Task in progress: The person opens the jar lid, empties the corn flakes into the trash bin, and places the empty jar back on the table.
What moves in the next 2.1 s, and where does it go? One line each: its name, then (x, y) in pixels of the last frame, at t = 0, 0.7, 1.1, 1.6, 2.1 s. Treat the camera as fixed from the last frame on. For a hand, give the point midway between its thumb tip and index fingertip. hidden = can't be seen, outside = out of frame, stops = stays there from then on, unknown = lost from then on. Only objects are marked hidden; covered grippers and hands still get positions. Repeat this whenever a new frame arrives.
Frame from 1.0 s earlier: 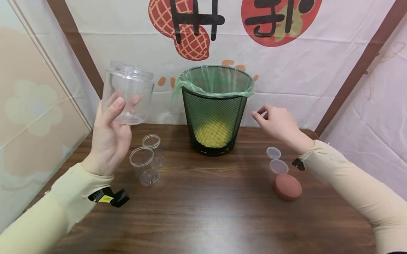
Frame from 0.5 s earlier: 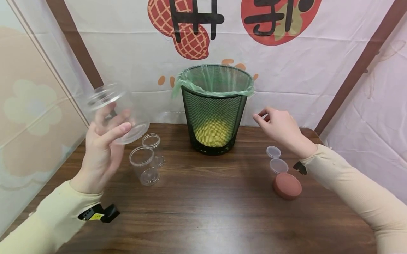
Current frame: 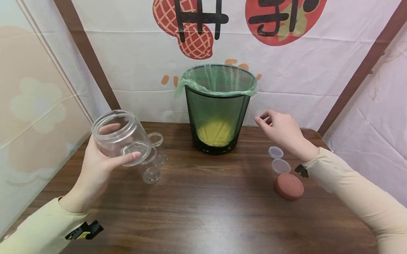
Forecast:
large clear plastic jar: (122, 139) (119, 162) (121, 174) (130, 179) (134, 177)
medium clear plastic jar: (149, 167) (149, 167) (149, 167) (149, 167) (152, 157)
left hand: (120, 140) (117, 165) (119, 175) (128, 179) (131, 177)
right hand: (249, 119) (247, 128) (248, 131) stops

